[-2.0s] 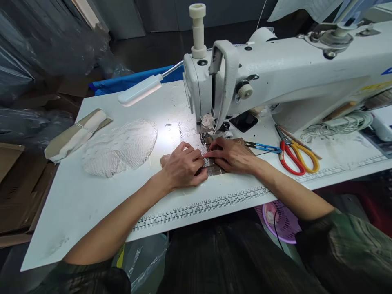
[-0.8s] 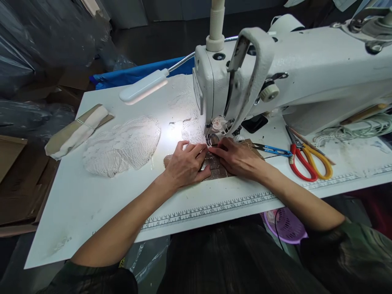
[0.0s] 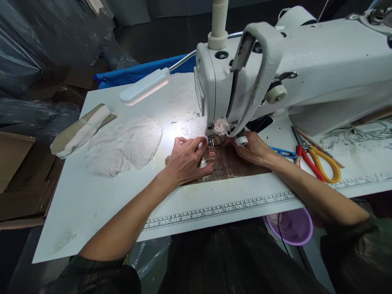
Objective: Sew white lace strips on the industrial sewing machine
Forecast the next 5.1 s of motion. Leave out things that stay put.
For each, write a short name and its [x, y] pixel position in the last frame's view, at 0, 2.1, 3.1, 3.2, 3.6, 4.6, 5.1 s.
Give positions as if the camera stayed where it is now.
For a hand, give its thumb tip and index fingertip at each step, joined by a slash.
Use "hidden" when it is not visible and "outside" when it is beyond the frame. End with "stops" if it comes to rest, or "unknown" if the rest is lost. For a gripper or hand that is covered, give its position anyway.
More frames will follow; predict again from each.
white lace piece: hidden hidden [219, 179] [217, 167] [218, 167] [197, 168] [197, 169]
left hand: [213, 164]/[210, 145] [94, 155]/[96, 154] [192, 172]/[189, 160] [193, 161]/[194, 154] [210, 188]/[207, 168] [197, 166]/[183, 149] [197, 168]/[183, 150]
right hand: [228, 137]/[228, 147] outside [231, 172]/[229, 173] [231, 153]/[234, 154] [222, 158]/[223, 154] [219, 162]/[208, 159] [221, 161]/[209, 156]

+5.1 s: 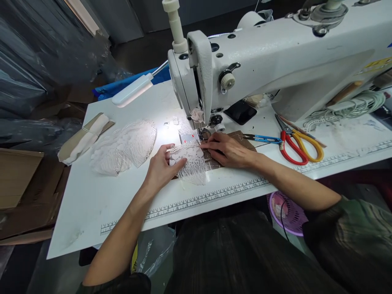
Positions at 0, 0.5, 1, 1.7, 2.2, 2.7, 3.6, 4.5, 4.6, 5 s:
white lace piece: [189, 162] [188, 162] [189, 161] [195, 163] [197, 164] [198, 159] [197, 157] [196, 152] [197, 151] [192, 147]
left hand: [188, 160]/[176, 147] [187, 160]/[176, 148] [187, 159]/[173, 146] [196, 162]/[198, 153] [199, 162]/[198, 148] [200, 156]/[202, 143] [201, 156]/[200, 143] [202, 150]/[200, 142] [202, 150]/[200, 142] [186, 130]/[187, 129]
right hand: [210, 152]/[199, 150] [210, 163]/[199, 163] [210, 163]/[199, 163] [210, 163]/[198, 163] [210, 164]/[200, 161] [208, 158]/[200, 155] [210, 156]/[201, 154] [209, 150]/[200, 146] [210, 151]/[200, 144] [217, 143]/[206, 138]

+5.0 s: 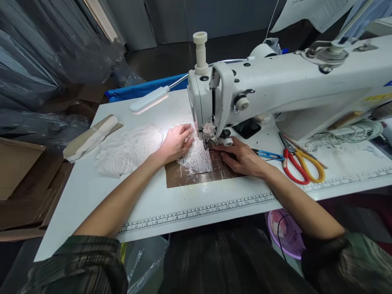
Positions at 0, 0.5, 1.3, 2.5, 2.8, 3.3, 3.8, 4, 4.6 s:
white lace piece: [197, 156] [201, 158] [201, 156] [201, 155] [197, 152] [195, 144] [193, 140] [192, 139] [191, 136]
left hand: [193, 139]/[193, 137] [204, 165]/[203, 167] [203, 164]/[205, 165] [206, 176]/[204, 174] [203, 174]/[206, 171] [206, 172]/[208, 160] [206, 168]/[205, 155] [206, 167]/[204, 154] [207, 167]/[205, 149]
right hand: [223, 154]/[212, 149] [215, 170]/[211, 161] [215, 172]/[206, 171] [217, 163]/[207, 159] [216, 161]/[207, 156] [217, 160]/[207, 153] [217, 159]/[207, 153] [216, 159]/[207, 153] [221, 144]/[216, 150]

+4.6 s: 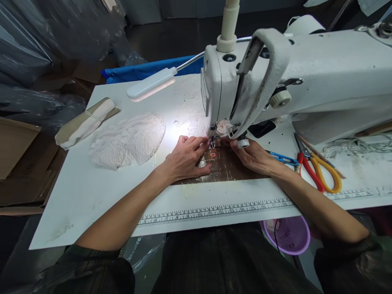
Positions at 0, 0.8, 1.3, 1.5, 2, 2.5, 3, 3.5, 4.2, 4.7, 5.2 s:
white lace piece: hidden hidden [136, 143] [152, 153] [206, 192] [210, 172] [209, 173] [211, 173] [209, 172] [199, 173] [199, 171]
left hand: [211, 166]/[211, 146] [207, 158]/[198, 134] [138, 142]/[142, 146] [160, 154]/[163, 160] [210, 175]/[201, 153] [197, 152]/[200, 144] [198, 137]/[199, 123] [199, 156]/[200, 149] [193, 157]/[192, 145] [201, 174]/[194, 153] [198, 168]/[190, 147]
right hand: [230, 143]/[223, 149] [227, 155]/[221, 153] [226, 158]/[220, 150] [226, 162]/[219, 156] [214, 204]/[216, 199] [221, 150]/[226, 156] [223, 151]/[224, 156] [227, 152]/[226, 156] [228, 158]/[225, 149] [211, 160]/[207, 157] [216, 164]/[207, 157]

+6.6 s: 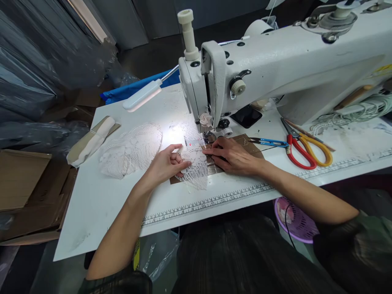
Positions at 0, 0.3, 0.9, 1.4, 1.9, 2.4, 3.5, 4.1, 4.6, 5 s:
left hand: [193, 163]/[184, 146] [193, 162]/[184, 147] [192, 162]/[184, 146] [187, 160]/[180, 146] [184, 155]/[181, 155] [181, 152]/[179, 143] [184, 155]/[180, 158] [181, 155]/[178, 161] [186, 158]/[179, 159] [193, 159]/[196, 154]
right hand: [213, 159]/[202, 154] [213, 159]/[202, 155] [214, 168]/[202, 165] [214, 168]/[201, 164] [214, 167]/[202, 165] [214, 168]/[202, 164] [215, 167]/[203, 164] [214, 167]/[202, 165] [213, 162]/[201, 156] [214, 167]/[203, 166]

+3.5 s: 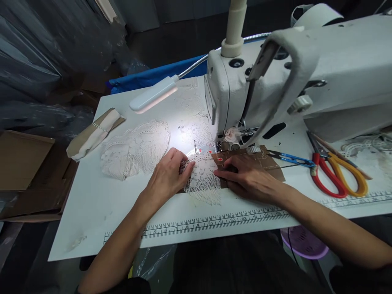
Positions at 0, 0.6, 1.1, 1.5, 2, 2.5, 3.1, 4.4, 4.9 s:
white lace piece: [203, 177] [201, 178] [203, 179] [208, 180] [211, 181] [214, 173] [213, 173] [215, 169] [212, 163]
left hand: [194, 163]/[189, 166] [190, 162]/[186, 169] [196, 166]/[188, 166] [204, 170]/[208, 165] [212, 176]/[214, 164] [217, 165]/[217, 153] [216, 165]/[221, 154] [217, 158]/[219, 150] [212, 156]/[212, 149]
right hand: [227, 181]/[214, 176] [227, 181]/[212, 176] [226, 175]/[212, 166] [227, 181]/[214, 177] [227, 181]/[216, 177] [232, 172]/[218, 168] [231, 172]/[218, 168] [231, 166]/[219, 157] [243, 158]/[236, 156]

